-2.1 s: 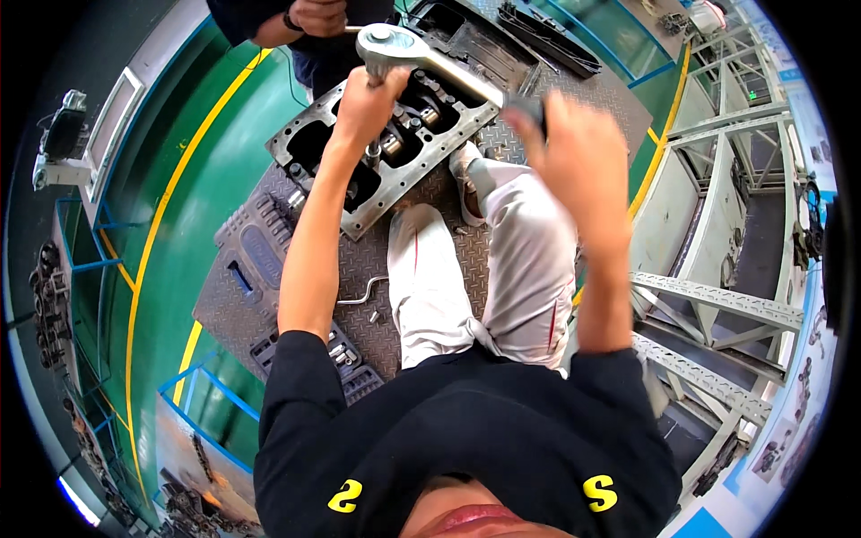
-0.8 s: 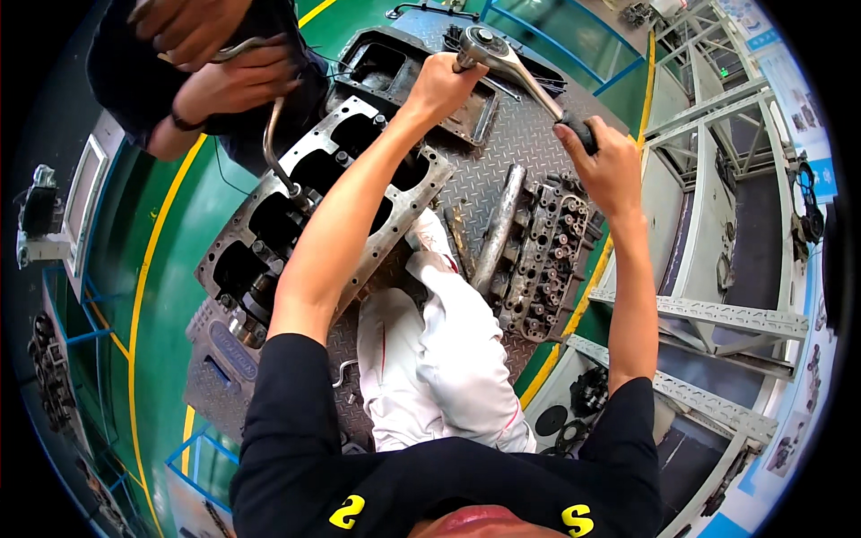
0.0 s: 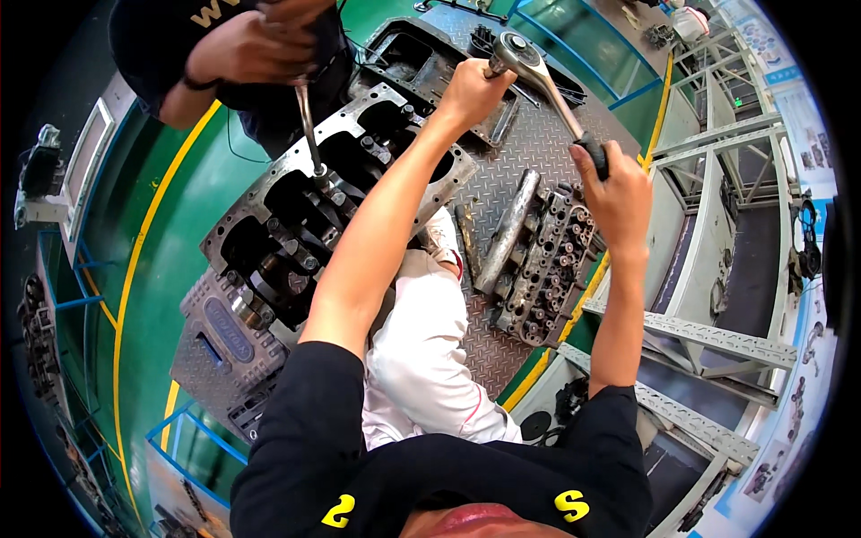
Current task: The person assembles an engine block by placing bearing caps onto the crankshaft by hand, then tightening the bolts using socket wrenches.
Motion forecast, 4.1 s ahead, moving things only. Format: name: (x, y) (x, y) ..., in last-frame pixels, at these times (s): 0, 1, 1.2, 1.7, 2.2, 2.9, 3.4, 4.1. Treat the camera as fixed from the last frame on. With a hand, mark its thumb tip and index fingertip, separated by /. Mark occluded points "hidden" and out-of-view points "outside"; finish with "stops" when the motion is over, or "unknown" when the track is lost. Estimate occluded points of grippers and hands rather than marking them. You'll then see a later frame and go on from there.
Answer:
ratchet wrench with black grip and socket extension: (552, 91) (548, 70) (583, 53) (580, 60) (566, 60) (567, 53) (625, 66) (601, 53)
left hand: (515, 75)/(498, 89) (500, 52)/(500, 64) (528, 70)/(528, 82) (514, 61)/(517, 61) (508, 67)/(511, 76) (514, 69)/(516, 78) (566, 97)/(569, 97) (531, 89)/(532, 85)
right hand: (572, 150)/(603, 164) (551, 151)/(595, 155) (613, 82)/(621, 69) (613, 111)/(622, 104) (592, 144)/(619, 147) (604, 168)/(627, 148) (638, 115)/(643, 102) (627, 97)/(625, 88)

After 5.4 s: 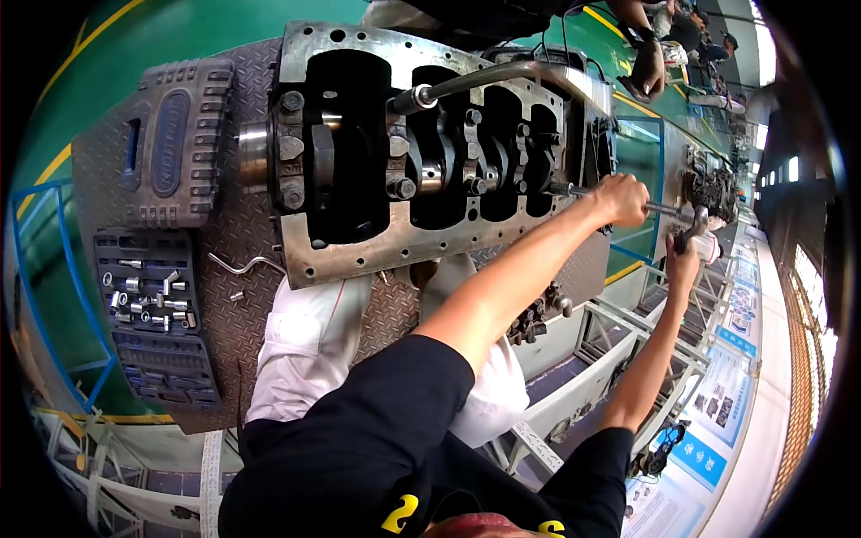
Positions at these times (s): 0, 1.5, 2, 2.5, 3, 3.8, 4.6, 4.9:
ratchet wrench with black grip and socket extension: (696, 226) (677, 236) (690, 213) (674, 226) (677, 214) (680, 226) (674, 219) (676, 263)
left hand: (637, 212)/(632, 211) (616, 199)/(609, 198) (630, 199)/(617, 202) (664, 201)/(654, 195) (667, 223)/(649, 219) (666, 216)/(656, 217) (650, 210)/(641, 207) (652, 217)/(649, 213)
right hand: (673, 234)/(681, 240) (643, 282)/(655, 287) (685, 206)/(693, 198) (653, 277)/(662, 283) (680, 201)/(690, 198) (672, 235)/(682, 235) (663, 231)/(674, 231) (637, 308)/(643, 325)

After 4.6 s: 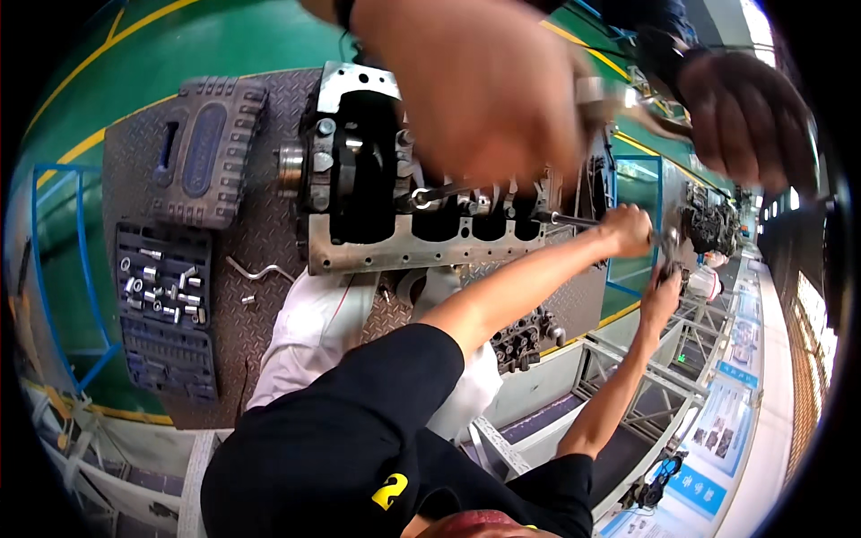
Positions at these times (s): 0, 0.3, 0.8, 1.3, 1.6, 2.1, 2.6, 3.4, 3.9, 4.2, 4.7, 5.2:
ratchet wrench with black grip and socket extension: (669, 252) (668, 289) (683, 257) (665, 276) (666, 260) (661, 286) (668, 281) (667, 282) (669, 274) (669, 275) (663, 284) (669, 263)
right hand: (660, 264)/(671, 264) (628, 330)/(634, 349) (675, 268)/(685, 267) (650, 305)/(658, 310) (660, 275)/(671, 272) (644, 313)/(652, 321) (646, 309)/(650, 324) (651, 306)/(655, 318) (660, 282)/(664, 293) (652, 299)/(656, 310) (645, 316)/(647, 331) (658, 274)/(661, 285)

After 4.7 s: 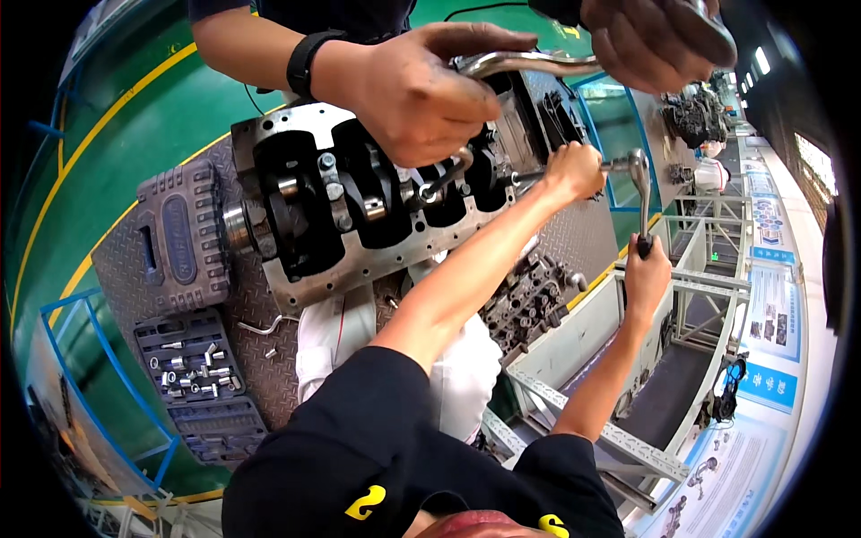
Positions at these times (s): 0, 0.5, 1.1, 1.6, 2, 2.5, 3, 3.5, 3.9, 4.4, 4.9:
ratchet wrench with black grip and socket extension: (644, 195) (641, 171) (636, 132) (631, 163) (642, 123) (645, 154) (641, 128) (602, 120) (576, 112) (618, 135) (638, 116)
left hand: (596, 169)/(592, 175) (599, 145)/(591, 146) (594, 129)/(585, 135) (585, 113)/(573, 119) (590, 112)/(581, 119) (585, 140)/(580, 145) (592, 118)/(579, 125) (584, 122)/(574, 121) (584, 133)/(578, 114) (586, 99)/(575, 107) (593, 110)/(585, 116)
right hand: (638, 235)/(647, 249) (636, 185)/(644, 196) (629, 115)/(639, 113) (605, 212)/(619, 226) (639, 116)/(649, 100) (632, 206)/(651, 204) (639, 162)/(652, 150) (585, 163)/(587, 113) (569, 137)/(579, 89) (600, 183)/(620, 156) (646, 158)/(653, 137)

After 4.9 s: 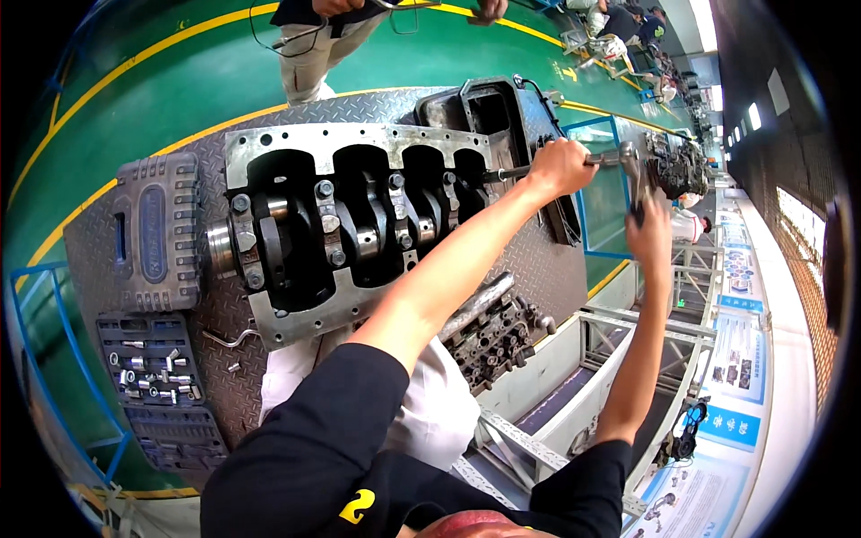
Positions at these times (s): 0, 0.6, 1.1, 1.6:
ratchet wrench with black grip and socket extension: (634, 178) (634, 178) (629, 195) (627, 176)
left hand: (592, 167)/(583, 171) (601, 186)/(589, 186) (589, 169)/(581, 172) (585, 171)/(578, 174)
right hand: (634, 218)/(644, 199) (638, 194)/(643, 173) (615, 235)/(623, 245) (622, 196)/(630, 192)

